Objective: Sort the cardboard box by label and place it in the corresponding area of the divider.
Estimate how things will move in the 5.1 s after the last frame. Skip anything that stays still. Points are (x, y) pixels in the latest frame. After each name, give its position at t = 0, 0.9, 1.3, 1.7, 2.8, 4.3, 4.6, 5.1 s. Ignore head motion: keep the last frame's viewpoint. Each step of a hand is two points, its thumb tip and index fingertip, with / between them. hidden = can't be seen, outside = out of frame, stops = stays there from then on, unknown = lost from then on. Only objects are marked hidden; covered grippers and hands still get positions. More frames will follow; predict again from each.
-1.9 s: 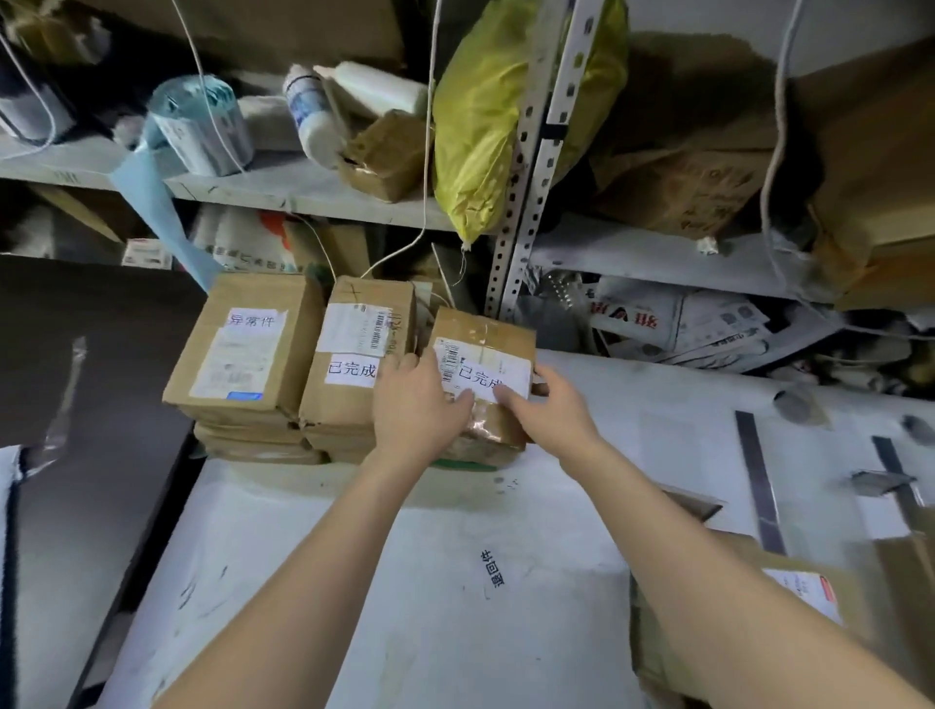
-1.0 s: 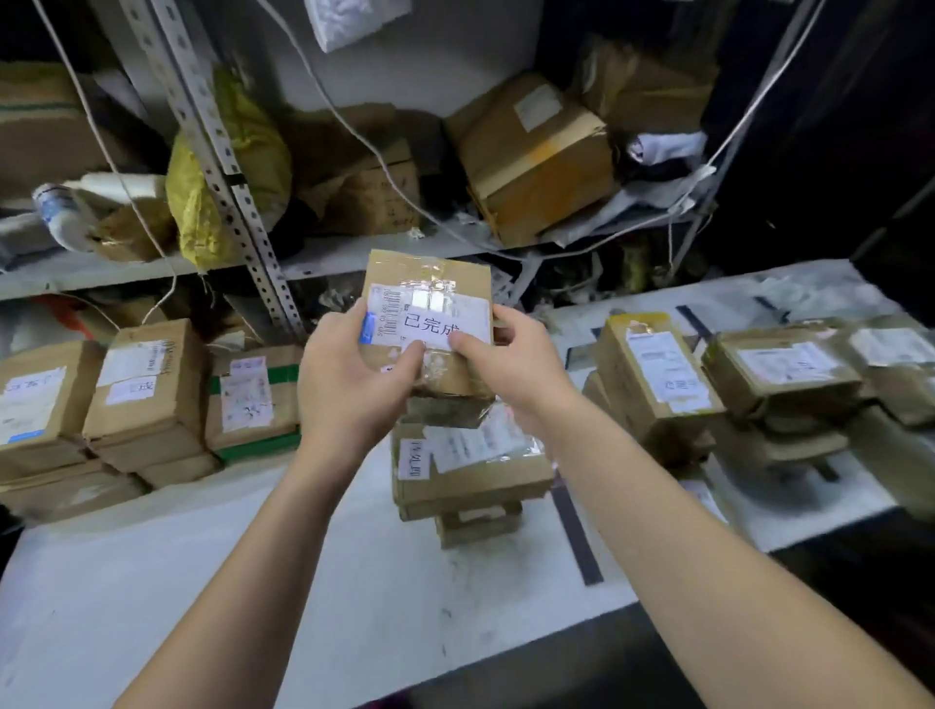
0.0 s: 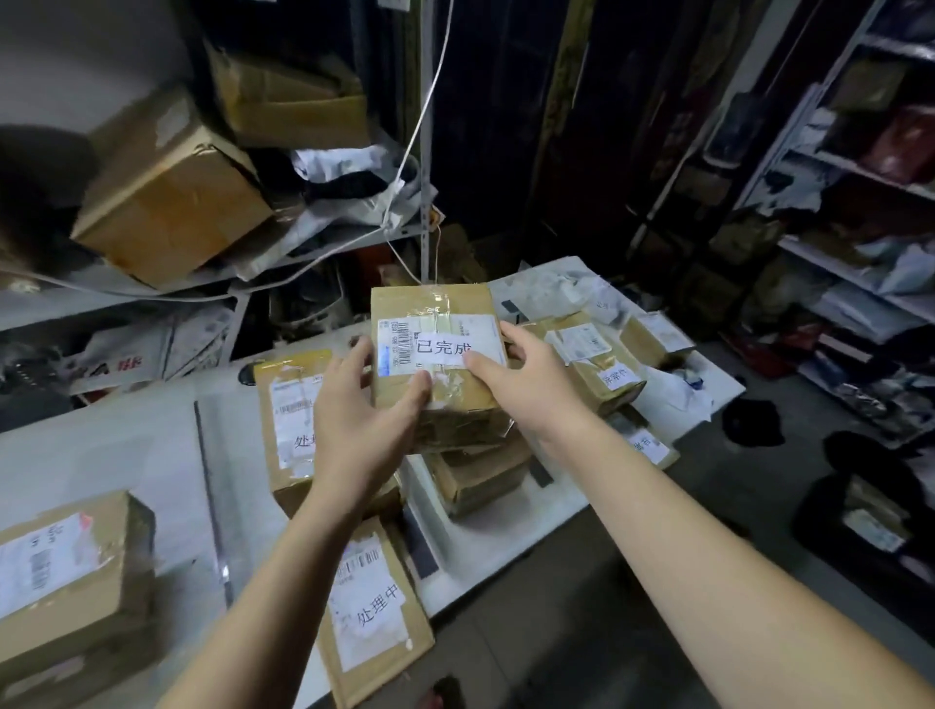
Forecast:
taped cardboard box with 已完成 label and blue mark: (438, 355) (471, 349) stops
cardboard box with 异常件 label: outside outside outside outside outside outside outside (584, 591)
left hand: (426, 371)/(403, 341) (438, 357)/(385, 341) (216, 458)/(116, 427) outside outside outside outside (561, 667)/(559, 609)
right hand: (472, 353)/(483, 324) (474, 327)/(475, 289) (293, 401)/(271, 337) outside outside outside outside (622, 654)/(648, 597)

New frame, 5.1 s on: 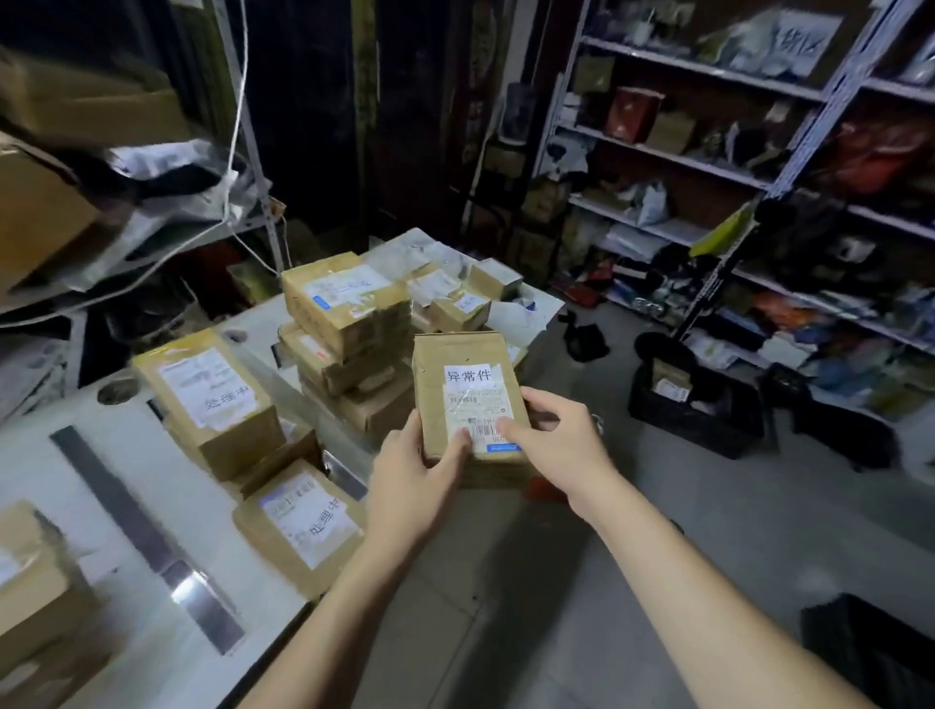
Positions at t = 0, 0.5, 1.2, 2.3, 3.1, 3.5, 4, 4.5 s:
cardboard box with 异常件 label: (470, 402) (520, 348) (495, 337) hidden hidden hidden hidden (505, 338)
left hand: (463, 428)/(456, 411) (537, 362)/(523, 352) (527, 347)/(508, 338) outside unknown
right hand: (498, 420)/(506, 387) (549, 351)/(544, 330) (526, 334)/(517, 317) (97, 515)/(56, 461) outside outside outside outside

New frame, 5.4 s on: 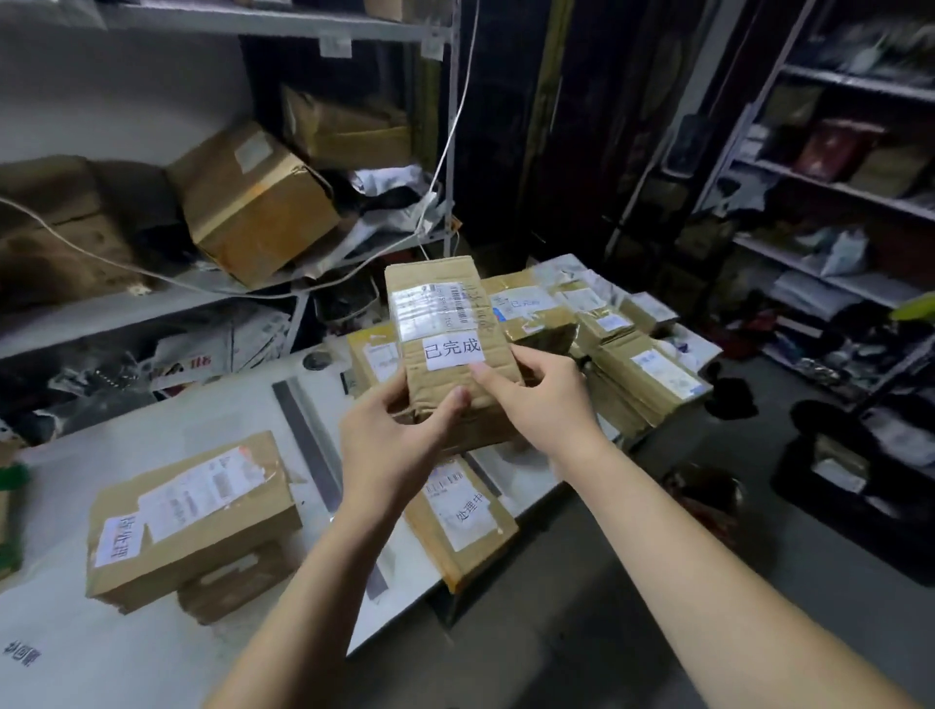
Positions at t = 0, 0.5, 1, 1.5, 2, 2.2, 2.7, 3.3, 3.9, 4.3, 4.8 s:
long cardboard box with 已完成 label: (447, 336) (529, 273) (517, 261) (514, 270) stops
left hand: (464, 391)/(446, 357) (564, 289)/(548, 276) (566, 267)/(542, 265) (509, 267)/(458, 257) (189, 409)/(108, 370) outside outside outside outside outside outside
right hand: (475, 364)/(476, 348) (568, 280)/(561, 278) (569, 257)/(561, 257) (526, 252)/(521, 222) (265, 359)/(248, 314) (73, 456)/(64, 400) outside outside outside outside outside

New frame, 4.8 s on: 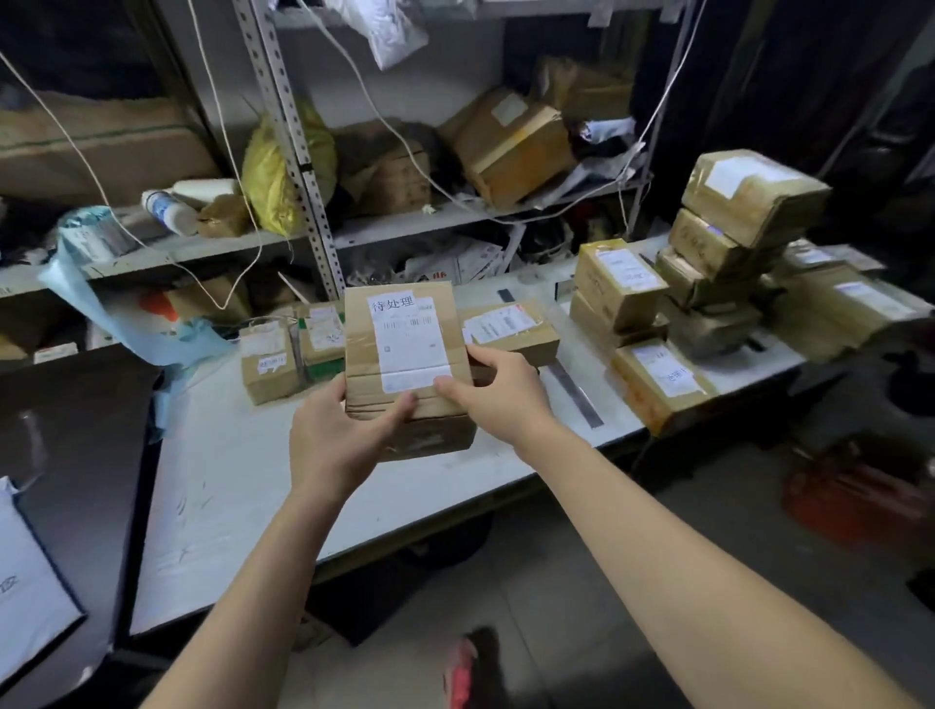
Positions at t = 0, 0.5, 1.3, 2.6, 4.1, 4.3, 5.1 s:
wide cardboard box with 待处理 label: (408, 355) (516, 385) (540, 406) (528, 413) stops
small cardboard box with 处理中 label: (270, 358) (270, 358) (270, 358) (270, 358) (305, 286) (374, 274) (656, 299)
left hand: (412, 393)/(385, 381) (525, 400)/(501, 394) (559, 428)/(531, 425) (282, 378)/(257, 363) (307, 306)/(285, 283) (381, 300)/(367, 275) (691, 304)/(654, 289)
right hand: (438, 375)/(450, 354) (541, 389)/(549, 375) (571, 414)/(569, 396) (344, 348)/(342, 320) (313, 312)/(313, 284) (390, 300)/(384, 276) (694, 303)/(692, 284)

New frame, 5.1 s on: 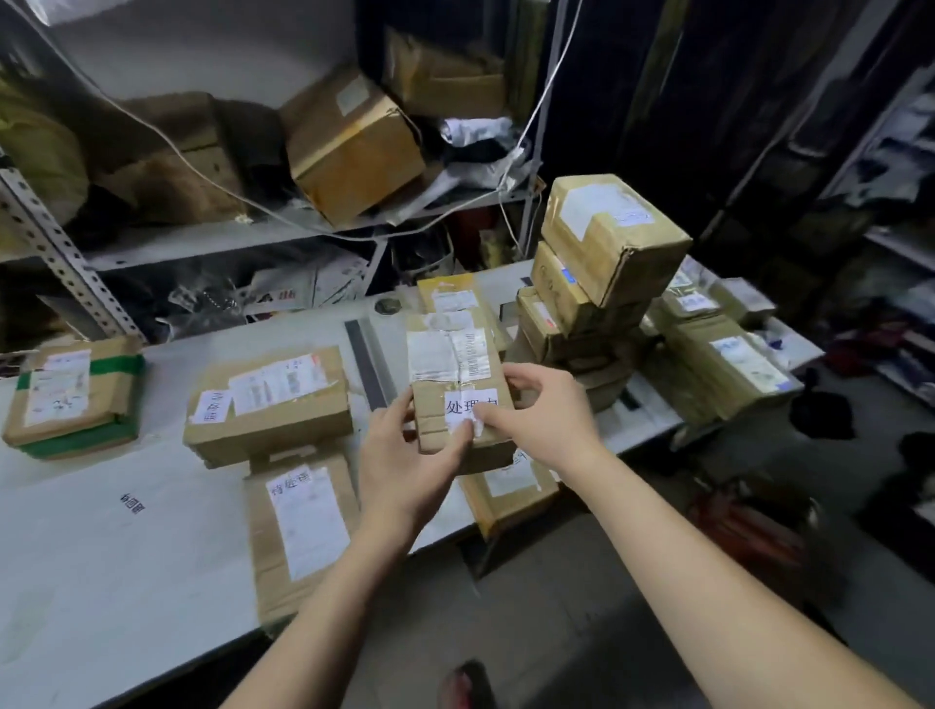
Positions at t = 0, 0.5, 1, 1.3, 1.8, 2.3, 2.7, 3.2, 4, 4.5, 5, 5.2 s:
small cardboard box with 处理中 label: (457, 387) (505, 428) (503, 439) stops
cardboard box with green tape: (76, 396) (76, 396) (76, 396) (76, 396) (76, 396) (76, 396) (82, 388) (2, 380) (309, 669) (681, 632) (800, 462) (820, 409)
left hand: (469, 421)/(435, 385) (535, 461)/(500, 430) (527, 465)/(467, 445) (414, 467)/(346, 430) (48, 533)/outside outside (45, 416)/(31, 407) outside outside outside/(649, 644) (831, 500)/(758, 435) (865, 436)/(809, 391)
right hand: (483, 410)/(488, 379) (536, 452)/(532, 420) (533, 440)/(528, 407) (453, 434)/(437, 385) (150, 483)/(150, 424) (49, 418)/(87, 379) (76, 405)/(101, 387) outside/(2, 385) outside outside/(795, 668) (847, 512)/(861, 495) (869, 442)/(891, 432)

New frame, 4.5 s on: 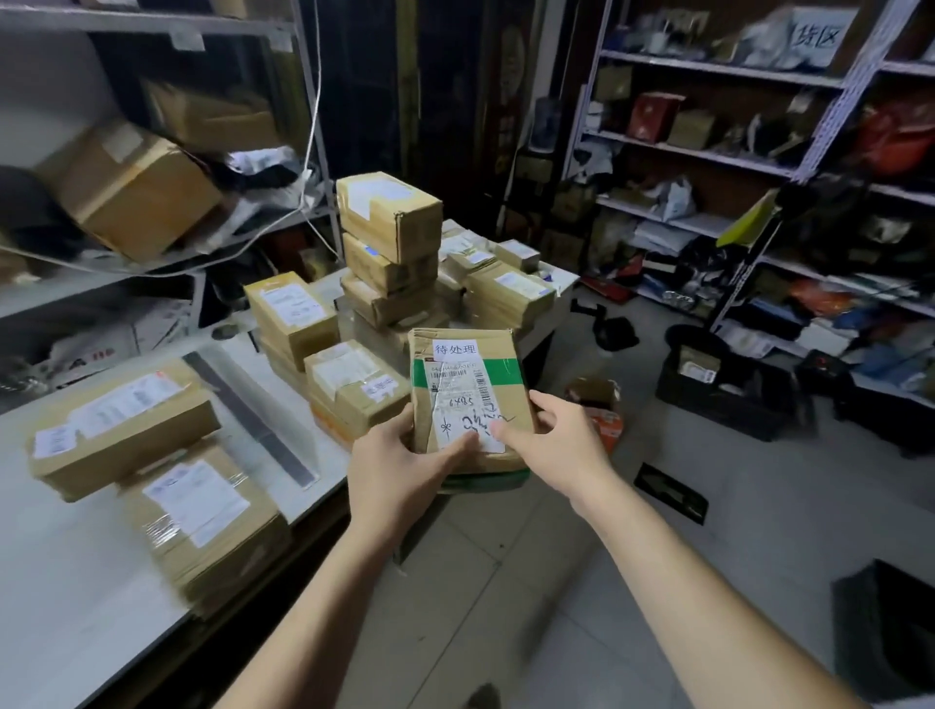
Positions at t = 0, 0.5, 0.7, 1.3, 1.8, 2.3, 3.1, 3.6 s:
cardboard box with green tape: (469, 401) (527, 307) (531, 276) (484, 152) (420, 140) (362, 141) (182, 445) (195, 475)
left hand: (474, 431)/(446, 405) (534, 313)/(497, 297) (543, 276)/(514, 263) (498, 145)/(477, 143) (426, 130)/(408, 127) (368, 138)/(355, 136) (167, 481)/(144, 479) (178, 512)/(143, 519)
right hand: (496, 422)/(524, 388) (548, 320)/(552, 308) (553, 283)/(558, 272) (517, 143)/(514, 141) (447, 129)/(445, 130) (401, 127)/(387, 126) (206, 449)/(207, 412) (221, 478)/(221, 444)

